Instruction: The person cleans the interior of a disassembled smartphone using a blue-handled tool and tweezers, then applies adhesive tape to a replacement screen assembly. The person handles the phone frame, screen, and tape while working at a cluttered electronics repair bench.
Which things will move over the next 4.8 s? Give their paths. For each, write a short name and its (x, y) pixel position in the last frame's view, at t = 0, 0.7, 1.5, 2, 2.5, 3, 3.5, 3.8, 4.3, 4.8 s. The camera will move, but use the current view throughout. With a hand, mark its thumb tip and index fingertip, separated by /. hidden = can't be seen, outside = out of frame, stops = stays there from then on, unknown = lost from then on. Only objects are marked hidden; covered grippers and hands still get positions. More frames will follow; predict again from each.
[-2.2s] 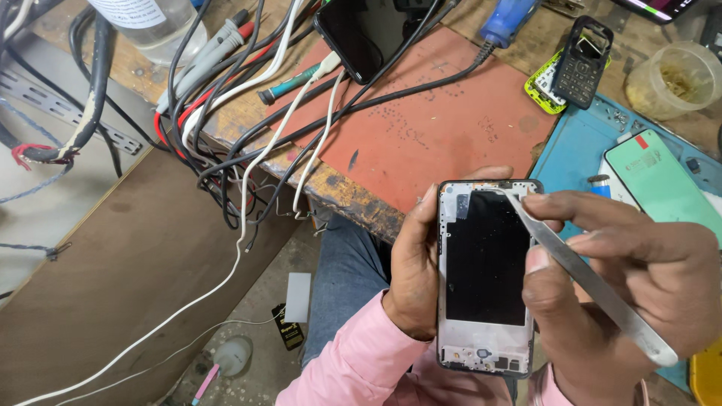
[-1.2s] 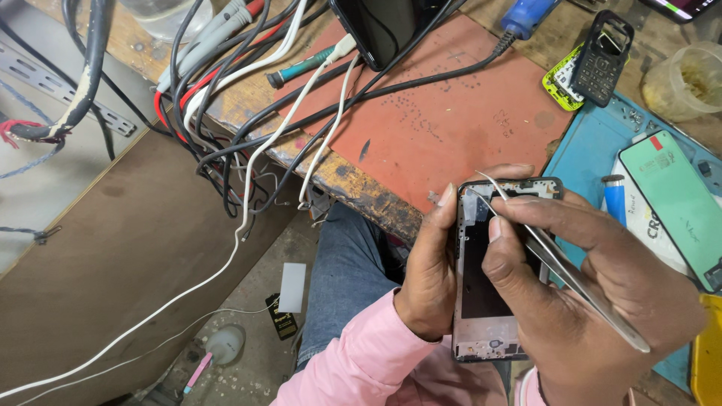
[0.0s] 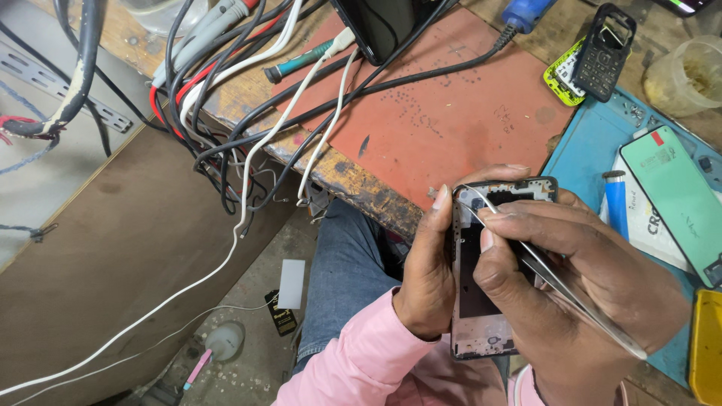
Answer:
disassembled smartphone frame: (494, 271) (494, 271) (493, 265) (493, 268) (491, 268) (496, 266) (481, 306) (479, 323) stops
curved metal tweezers: (553, 276) (551, 275) (572, 269) (556, 276) (578, 270) (611, 266) (671, 279) (625, 331) (593, 311) (602, 311)
left hand: (434, 186)/(513, 189) (432, 188)/(509, 185) (432, 186)/(504, 183) (431, 189)/(509, 184) (425, 190)/(497, 185) (428, 187)/(499, 179) (430, 206)/(521, 225) (426, 226)/(518, 243) (426, 232)/(532, 258) (427, 229)/(519, 248)
right hand: (479, 232)/(506, 212) (473, 230)/(501, 208) (503, 213)/(525, 199) (487, 217)/(509, 208) (505, 218)/(535, 205) (548, 238)/(563, 219) (622, 267)/(646, 261) (571, 290)/(586, 277) (549, 296)/(564, 266) (550, 277)/(580, 252)

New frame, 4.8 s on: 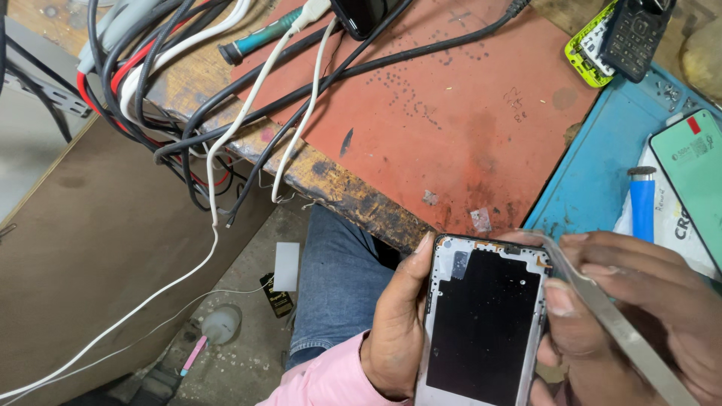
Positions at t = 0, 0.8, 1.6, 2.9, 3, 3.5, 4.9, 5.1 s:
disassembled smartphone frame: (482, 336) (557, 233) (558, 239) (557, 245) (557, 246) (554, 246) (550, 247) (530, 242)
curved metal tweezers: (623, 333) (554, 313) (527, 304) (549, 320) (555, 319) (539, 337) (599, 306) (602, 278)
left hand: (423, 232)/(528, 256) (418, 227)/(503, 172) (426, 229)/(489, 179) (451, 238)/(518, 182) (450, 239)/(517, 183) (446, 245)/(525, 194) (417, 235)/(513, 197) (416, 234)/(510, 190)
right hand: (563, 289)/(599, 262) (512, 285)/(534, 252) (458, 253)/(499, 234) (462, 277)/(495, 256) (468, 275)/(503, 258) (450, 293)/(495, 265) (490, 253)/(527, 216) (522, 245)/(544, 239)

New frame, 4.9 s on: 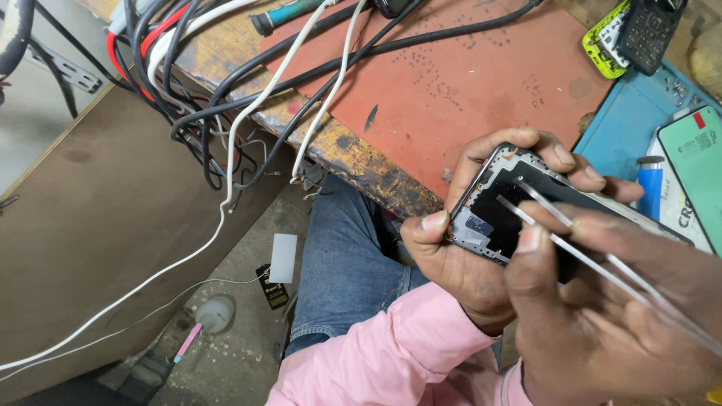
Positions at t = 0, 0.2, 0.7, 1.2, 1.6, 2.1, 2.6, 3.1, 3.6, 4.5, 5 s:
disassembled smartphone frame: (564, 223) (544, 220) (534, 217) (565, 219) hidden hidden hidden (558, 233) (526, 180) (529, 200) (529, 195)
curved metal tweezers: (615, 271) (615, 250) (610, 240) (605, 280) (593, 284) (593, 295) (577, 328) (650, 305) outside stops
blue-handled brush tool: (650, 206) (650, 206) (650, 206) (650, 206) (650, 206) (650, 206) (650, 206) (650, 206) (650, 206) (661, 239) (660, 195)
left hand: (432, 212)/(529, 176) (432, 211)/(525, 170) (433, 217)/(528, 171) (445, 225)/(529, 176) unknown
right hand: (509, 225)/(548, 188) (537, 221)/(559, 215) (527, 205)/(563, 189) (502, 231)/(544, 220) (501, 239)/(548, 231) (501, 240)/(553, 223) (461, 256)/(509, 242) (691, 266)/(704, 269) (631, 261)/(682, 254) (609, 221)/(630, 220) (596, 147)/(623, 134)

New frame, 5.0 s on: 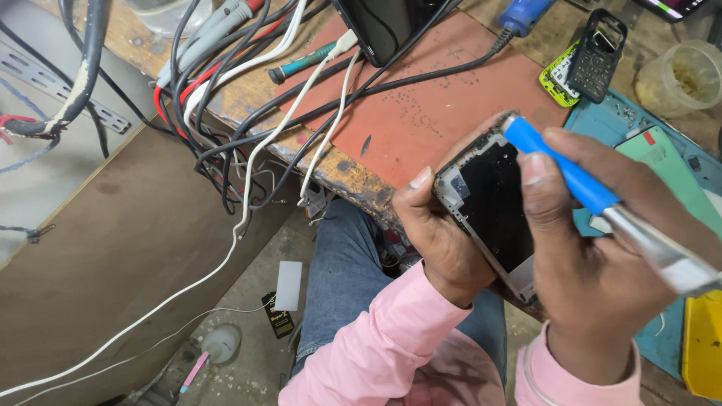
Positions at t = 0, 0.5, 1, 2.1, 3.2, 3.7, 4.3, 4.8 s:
blue-handled brush tool: (598, 197) (552, 248) (558, 235) (572, 293) (618, 321) (609, 217) (603, 235) (632, 333)
left hand: (415, 167)/(494, 133) (421, 175)/(515, 144) (423, 185)/(512, 148) (420, 177)/(508, 141) (414, 177)/(510, 131) (420, 183)/(511, 145) (425, 186)/(512, 145) (411, 189)/(504, 141)
right hand: (535, 161)/(558, 150) (500, 210)/(500, 209) (509, 218)/(509, 214) (511, 274)/(514, 245) (558, 287)/(553, 284) (568, 191)/(554, 184) (547, 204)/(537, 190) (577, 286)/(573, 283)

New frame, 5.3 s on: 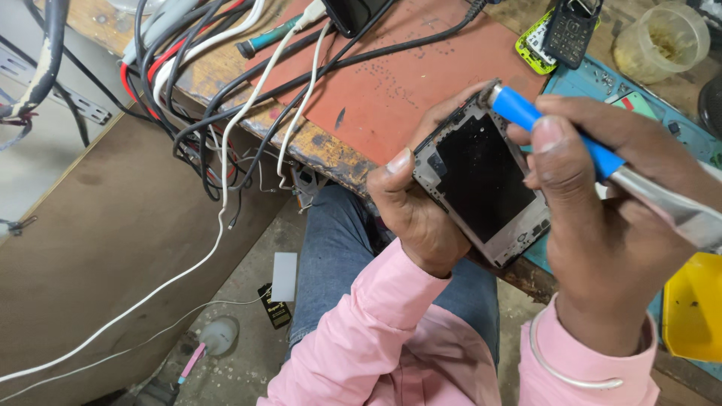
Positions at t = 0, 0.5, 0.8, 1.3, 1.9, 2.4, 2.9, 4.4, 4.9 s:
disassembled smartphone frame: (485, 182) (483, 179) (481, 182) (475, 181) (467, 257) (431, 237) (478, 210) (457, 195) (437, 189)
blue-handled brush tool: (604, 161) (690, 245) (579, 176) (575, 193) (713, 376) outside (576, 240) (588, 252) (539, 336)
left hand: (390, 154)/(477, 111) (390, 161)/(469, 108) (390, 156)/(468, 106) (389, 163)/(462, 103) (429, 329)/(480, 188) (308, 286)/(389, 173) (402, 193)/(479, 125) (388, 182)/(444, 117) (343, 177)/(404, 114)
right hand: (548, 139)/(549, 130) (629, 206)/(616, 212) (545, 172)/(537, 159) (516, 168)/(520, 156) (532, 117)/(523, 91) (597, 92)/(598, 63) (544, 222)/(562, 185) (548, 236)/(560, 216) (508, 332)/(504, 306)

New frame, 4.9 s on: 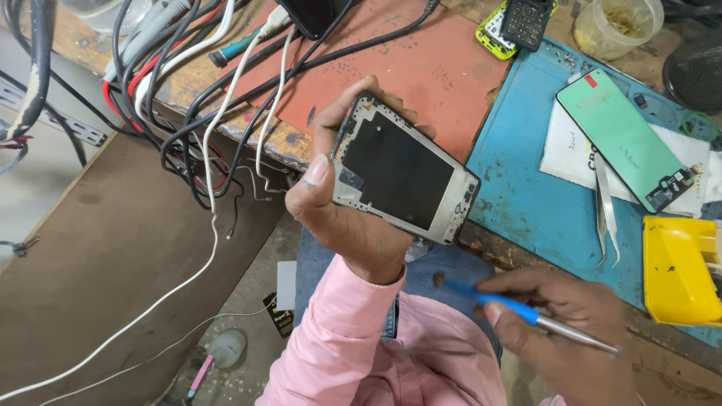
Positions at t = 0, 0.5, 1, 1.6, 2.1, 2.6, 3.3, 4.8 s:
disassembled smartphone frame: (402, 171) (382, 168) (384, 174) (377, 189) (378, 196) (392, 206) (421, 205) (450, 139)
curved metal tweezers: (606, 209) (606, 209) (606, 209) (606, 209) (606, 209) (606, 209) (606, 209) (641, 272)
blue-handled brush tool: (526, 314) (540, 336) (479, 326) (603, 385) (543, 392) (648, 335) (564, 215) (527, 191)
left hand: (309, 165)/(366, 103) (270, 164)/(336, 90) (258, 176)/(334, 102) (230, 174)/(292, 101) (224, 196)/(282, 115) (225, 168)/(287, 81) (259, 143)/(339, 74) (390, 104)/(468, 94)
right hand: (494, 311)/(491, 287) (502, 328)/(496, 302) (467, 332)/(475, 303) (540, 358)/(553, 325) (504, 389)/(504, 356) (662, 345)/(655, 301) (506, 280)/(563, 206) (612, 272)/(615, 250)

